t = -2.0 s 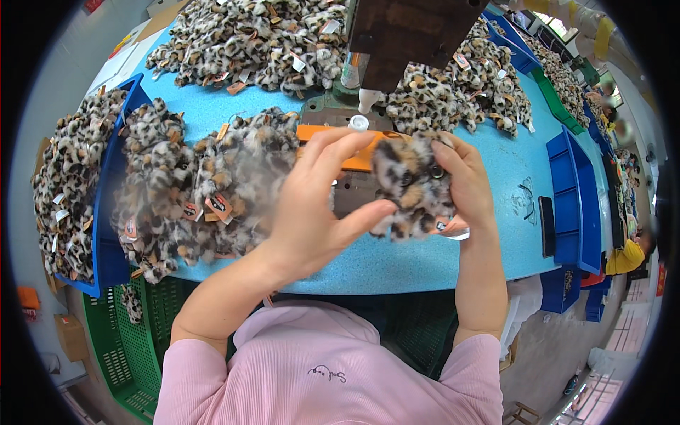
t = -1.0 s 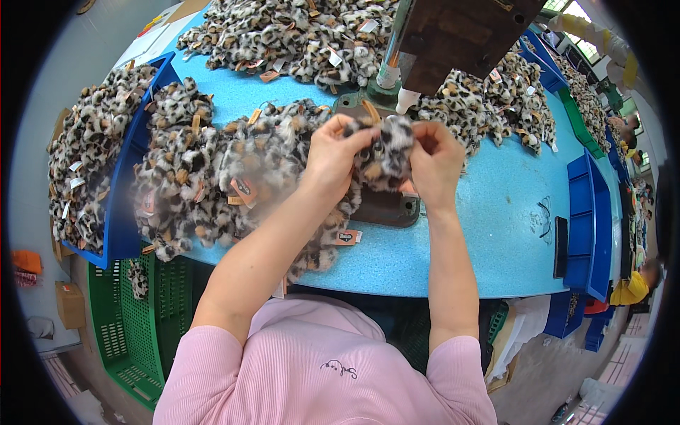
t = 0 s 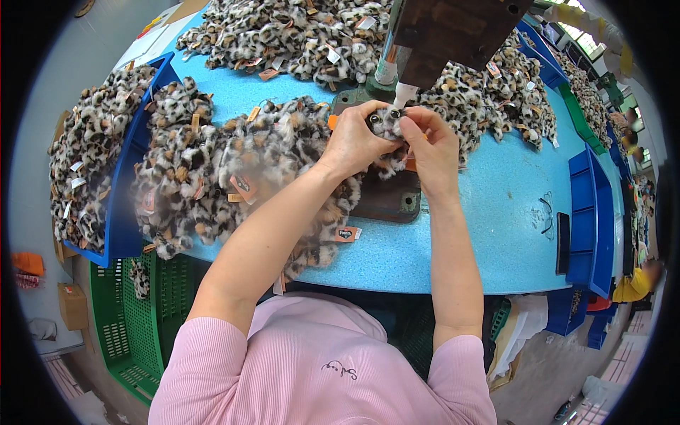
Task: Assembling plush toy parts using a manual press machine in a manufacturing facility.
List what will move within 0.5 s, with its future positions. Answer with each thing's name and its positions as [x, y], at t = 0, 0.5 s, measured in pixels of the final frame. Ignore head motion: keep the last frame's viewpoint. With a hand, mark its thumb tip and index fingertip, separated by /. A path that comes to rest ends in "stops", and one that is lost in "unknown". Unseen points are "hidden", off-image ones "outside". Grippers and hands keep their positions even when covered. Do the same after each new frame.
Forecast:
right hand: [407, 119]/[405, 117] [400, 103]/[401, 111]

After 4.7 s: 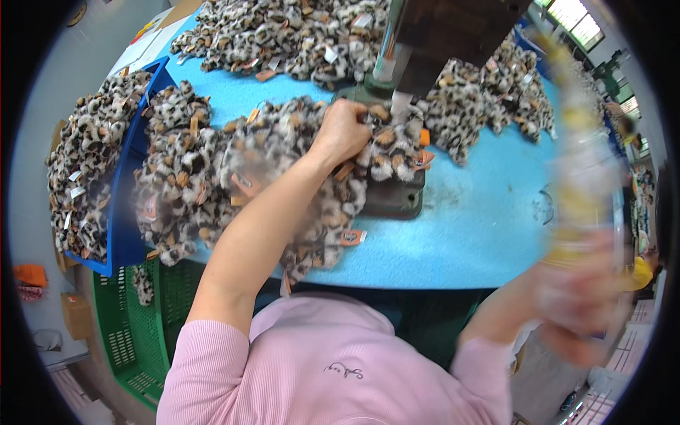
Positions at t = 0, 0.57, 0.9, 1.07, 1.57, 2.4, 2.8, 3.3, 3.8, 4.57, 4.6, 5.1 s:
leopard-print plush toy skin: [391, 143] [406, 182] [408, 145] [409, 141] [409, 141] [410, 140] [397, 135] [233, 132] hidden hidden hidden hidden
leopard-print plush toy skin: hidden hidden hidden hidden hidden hidden hidden [480, 143] [483, 138] [406, 164] [403, 157] [398, 141]
left hand: [350, 128]/[355, 120] [398, 155]/[397, 152] [391, 119]/[388, 121] [388, 125]/[384, 126] [388, 124]/[385, 125] [384, 125]/[381, 128] [395, 118]/[390, 113] [241, 143]/[243, 125] [455, 171]/[439, 137] [393, 135]/[387, 128] [390, 128]/[383, 123] [380, 114]/[375, 113]
right hand: [603, 282]/[602, 254] [421, 147]/[422, 144] [424, 108]/[424, 113] [427, 106]/[422, 110] [416, 102]/[417, 112] [555, 369]/[562, 323] [404, 140]/[419, 116] [491, 143]/[496, 145] [491, 141]/[502, 125] [428, 142]/[430, 144] [426, 135]/[429, 138] [411, 127]/[413, 127]

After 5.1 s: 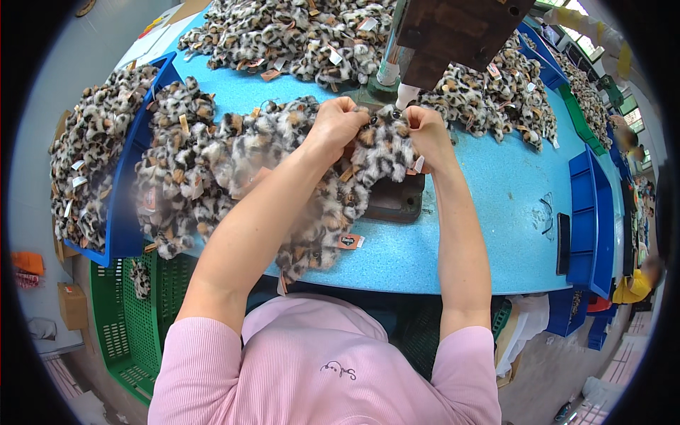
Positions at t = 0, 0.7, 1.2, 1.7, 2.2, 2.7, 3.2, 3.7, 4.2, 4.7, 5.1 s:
leopard-print plush toy skin: [382, 143] [392, 141] [386, 148] [388, 151] [396, 181] [385, 145] [388, 145] [395, 144] [388, 140] [398, 144] [402, 143]
tape-wrapped press lever: [606, 37] [606, 37] [581, 172] [611, 44] [611, 44] [611, 44] [611, 44] [611, 44] [578, 182] hidden hidden
left hand: [366, 117]/[361, 116] [397, 143]/[389, 125] [401, 145]/[396, 122] [373, 114]/[375, 121] [377, 155]/[371, 148] [374, 123]/[370, 118] [375, 131]/[374, 131] [380, 133]/[374, 132] [368, 121]/[367, 121] [381, 117]/[379, 122] [375, 127]/[373, 127]
right hand: [395, 129]/[397, 129] [402, 108]/[395, 111] [573, 318]/[573, 278] [403, 149]/[404, 146] [423, 149]/[420, 149] [400, 125]/[398, 121] [408, 113]/[405, 114] [493, 89]/[482, 84] [603, 229]/[588, 193] [416, 106]/[414, 107] [418, 101]/[412, 104]

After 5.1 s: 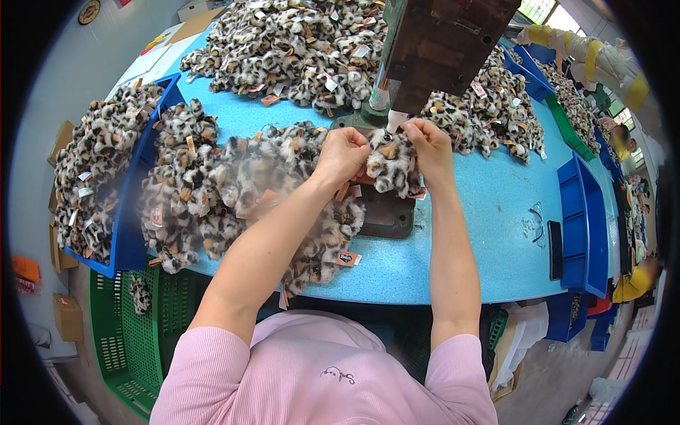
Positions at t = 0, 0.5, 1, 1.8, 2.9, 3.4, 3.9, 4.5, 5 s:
leopard-print plush toy skin: [393, 163] [393, 163] [393, 160] [241, 151] hidden hidden hidden hidden hidden
tape-wrapped press lever: [611, 66] [611, 66] [532, 185] hidden [565, 35] [565, 35] hidden hidden hidden
bunch of leopard-print plush skins: [287, 202] [287, 202] [287, 202] [277, 201] [241, 187] [249, 182] [151, 246] [146, 312] [146, 312]
bunch of leopard-print plush skins: [186, 186] [186, 186] [186, 186] [186, 186] [186, 186] [186, 186] [186, 186] [186, 186] [196, 160]
left hand: [368, 148]/[367, 149] [369, 147]/[367, 149] [361, 145]/[360, 148] [230, 167]/[230, 151] [215, 217]/[192, 154] [236, 178]/[232, 161] [116, 234]/[86, 200] [117, 309]/[104, 295] [213, 208]/[193, 168]
right hand: [407, 123]/[402, 127] [395, 131]/[393, 137] [561, 346]/[547, 302] [269, 236]/[272, 179] [254, 206]/[248, 139] [245, 183]/[244, 155] [115, 233]/[89, 205] [141, 328]/[134, 319] [228, 160]/[252, 122]

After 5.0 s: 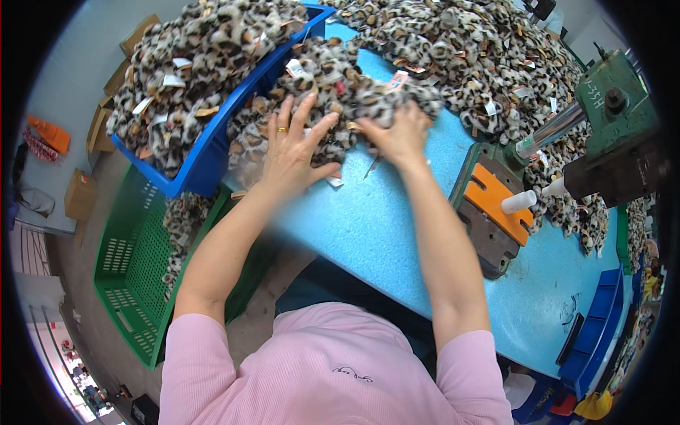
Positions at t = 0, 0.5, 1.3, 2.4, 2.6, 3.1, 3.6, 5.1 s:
bunch of leopard-print plush skins: [324, 106] [315, 113] [294, 91] [171, 230] stops
handful of leopard-print plush skins: hidden hidden hidden [363, 123] [357, 113] [360, 94] [204, 62] hidden
left hand: [333, 168]/[338, 117] [310, 185]/[284, 117] [249, 89]/[218, 26] [345, 145]/[355, 85] [339, 123]/[341, 76] [334, 93]/[331, 87] [189, 112]/[192, 97] [493, 192]/[507, 173]
right hand: [362, 125]/[398, 99] [322, 102]/[345, 52] [264, 66]/[261, 32] [388, 163]/[397, 136] [375, 147]/[385, 106] [372, 103]/[380, 94] [219, 69]/[222, 54] [567, 199]/[573, 199]

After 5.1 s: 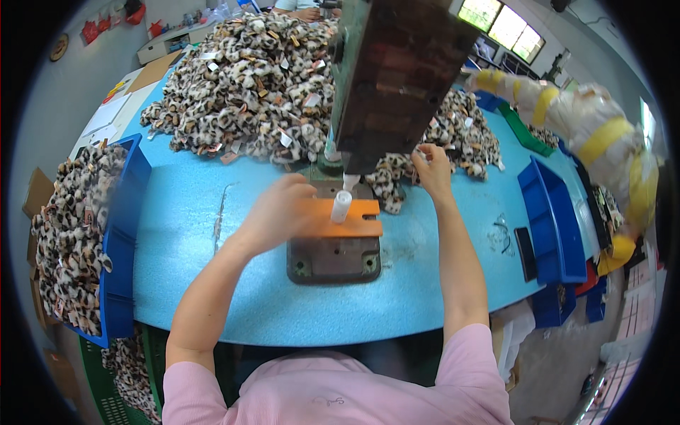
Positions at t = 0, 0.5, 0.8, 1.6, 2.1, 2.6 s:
leopard-print plush toy skin: [409, 168] [391, 215] [358, 271] [333, 223] stops
left hand: [307, 217]/[311, 192] [373, 263]/[374, 212] [365, 286]/[367, 256] [331, 210]/[315, 210] [325, 191]/[329, 185] [349, 212]/[342, 194]
right hand: [414, 155]/[422, 149] [409, 217]/[411, 213] [392, 239]/[386, 239] [359, 209]/[360, 205] [350, 198]/[352, 197] [349, 196]/[351, 197]

